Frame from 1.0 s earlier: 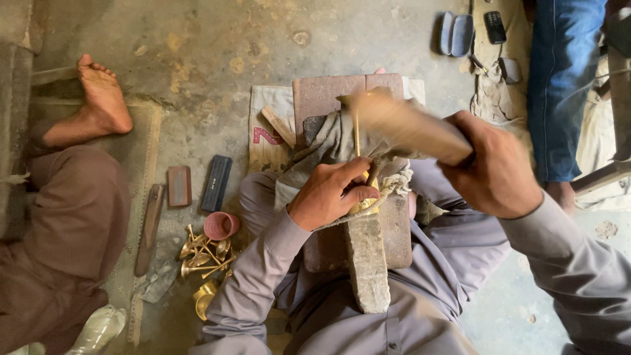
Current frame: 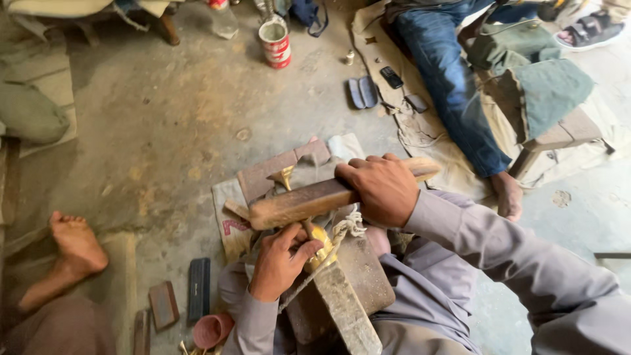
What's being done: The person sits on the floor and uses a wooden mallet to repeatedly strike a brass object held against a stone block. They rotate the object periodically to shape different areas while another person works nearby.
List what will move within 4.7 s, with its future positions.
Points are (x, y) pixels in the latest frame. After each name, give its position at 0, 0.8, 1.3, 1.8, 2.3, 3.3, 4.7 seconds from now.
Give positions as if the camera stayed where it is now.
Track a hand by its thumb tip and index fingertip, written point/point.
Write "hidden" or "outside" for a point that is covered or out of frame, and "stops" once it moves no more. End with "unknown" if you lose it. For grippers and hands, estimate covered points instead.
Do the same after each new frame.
wooden mallet stick: (340, 192) (324, 186) (329, 172) (362, 179) (352, 174) (341, 174) hidden
small metal chisel: (309, 231) (305, 233) (302, 232) (310, 228) (310, 226) (309, 227) (260, 318)
left hand: (321, 243)/(309, 234) (318, 243)/(307, 234) (319, 245)/(306, 238) (323, 239)/(309, 230) (323, 236)/(311, 230) (323, 235)/(310, 231) (276, 319)/(266, 316)
right hand: (355, 197)/(342, 179) (353, 198)/(339, 174) (361, 195)/(343, 169) (379, 177)/(360, 160) (370, 176)/(356, 157) (365, 180)/(346, 159) unknown

